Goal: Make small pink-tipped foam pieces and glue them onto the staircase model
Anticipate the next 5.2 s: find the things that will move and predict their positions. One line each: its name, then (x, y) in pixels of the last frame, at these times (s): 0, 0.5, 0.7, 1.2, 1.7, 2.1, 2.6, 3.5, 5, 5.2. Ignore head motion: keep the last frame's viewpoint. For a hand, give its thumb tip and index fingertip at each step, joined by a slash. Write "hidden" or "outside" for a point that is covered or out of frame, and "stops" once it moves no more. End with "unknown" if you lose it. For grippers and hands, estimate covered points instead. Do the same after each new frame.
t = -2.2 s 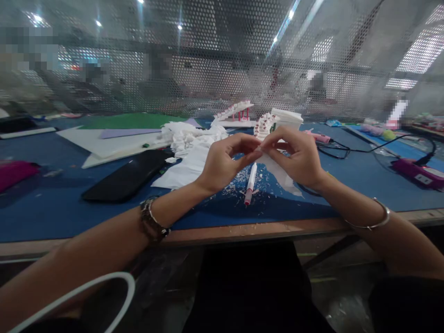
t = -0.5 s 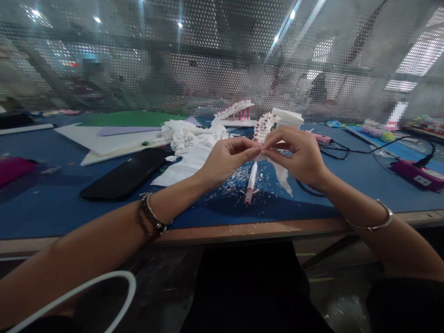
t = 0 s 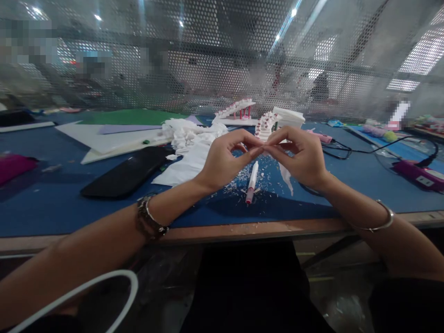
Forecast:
white tissue piece: (282, 168) (277, 167) (274, 164) (271, 162) (275, 167) (272, 165) (276, 162) (277, 166) stops

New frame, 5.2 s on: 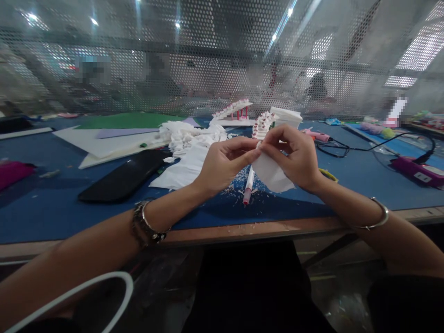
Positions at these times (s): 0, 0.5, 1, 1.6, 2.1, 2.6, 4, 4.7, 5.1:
white tissue piece: (271, 169) (266, 169) (270, 163) (262, 155) (273, 166) (270, 162) (270, 164) (267, 155) (266, 166)
right hand: (262, 148)/(264, 148) (261, 153)/(260, 143) (263, 156)/(254, 150) (263, 152)/(260, 152) (262, 150)/(261, 151) (262, 149)/(262, 147) (265, 152)/(262, 150) (266, 154)/(267, 155) (263, 155)/(269, 155)

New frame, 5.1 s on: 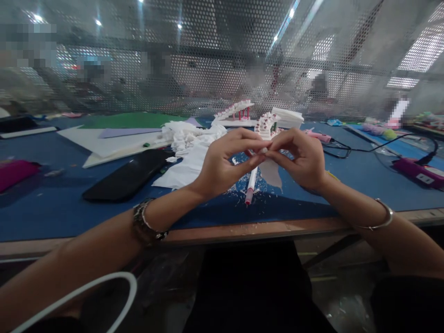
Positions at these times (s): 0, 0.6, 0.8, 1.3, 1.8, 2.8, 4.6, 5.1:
white tissue piece: (269, 166) (267, 162) (265, 157) (269, 162) (267, 158) (269, 159) (265, 156) (265, 156)
left hand: (265, 159)/(275, 147) (263, 149)/(263, 144) (261, 147)/(260, 145) (264, 149)/(261, 151) (261, 150)/(261, 149) (263, 154)/(263, 158) stops
right hand: (267, 155)/(272, 155) (260, 159)/(264, 139) (265, 152)/(262, 138) (263, 156)/(257, 152) stops

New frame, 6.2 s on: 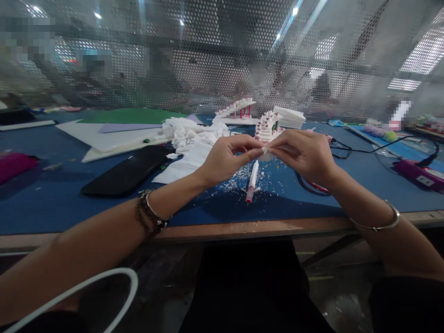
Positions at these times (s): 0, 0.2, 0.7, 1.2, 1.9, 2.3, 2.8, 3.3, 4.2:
left hand: (264, 152)/(266, 150) (265, 150)/(263, 144) (269, 159)/(278, 146) (264, 154)/(273, 149) (263, 148)/(267, 144) (264, 150)/(271, 144) (263, 145)/(263, 144) (264, 148)/(264, 148) (264, 152)/(265, 157)

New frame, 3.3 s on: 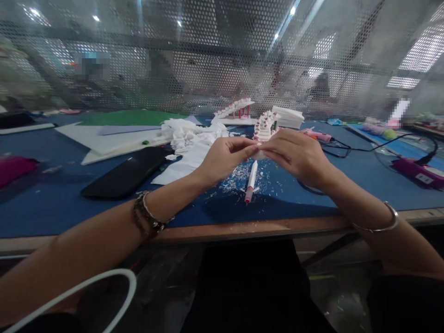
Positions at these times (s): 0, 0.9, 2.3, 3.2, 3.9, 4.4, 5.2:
left hand: (262, 148)/(263, 148) (263, 151)/(264, 157) (260, 145)/(265, 135) (263, 150)/(268, 151) (268, 148)/(268, 149) (263, 147)/(263, 148) (264, 148)/(264, 150)
right hand: (267, 155)/(260, 154) (268, 156)/(260, 154) (268, 149)/(268, 147) (264, 157)/(272, 154) (267, 152)/(269, 146) (265, 154)/(259, 147) (269, 150)/(267, 151)

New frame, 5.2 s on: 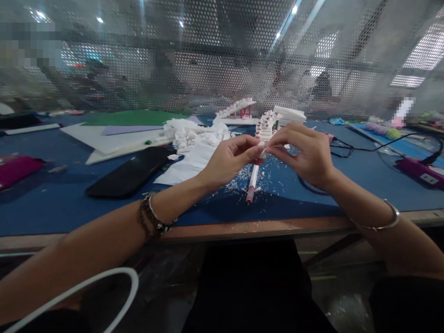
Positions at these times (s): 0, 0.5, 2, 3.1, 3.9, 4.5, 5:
left hand: (265, 148)/(265, 150) (266, 157)/(273, 147) (262, 151)/(273, 142) (261, 145)/(260, 158) (263, 146)/(269, 153) (263, 147)/(272, 154) (264, 151)/(272, 163)
right hand: (271, 149)/(269, 151) (268, 151)/(272, 151) (269, 150)/(270, 151) (267, 155)/(259, 154) (269, 153)/(260, 149) (270, 156)/(258, 148) (270, 151)/(269, 151)

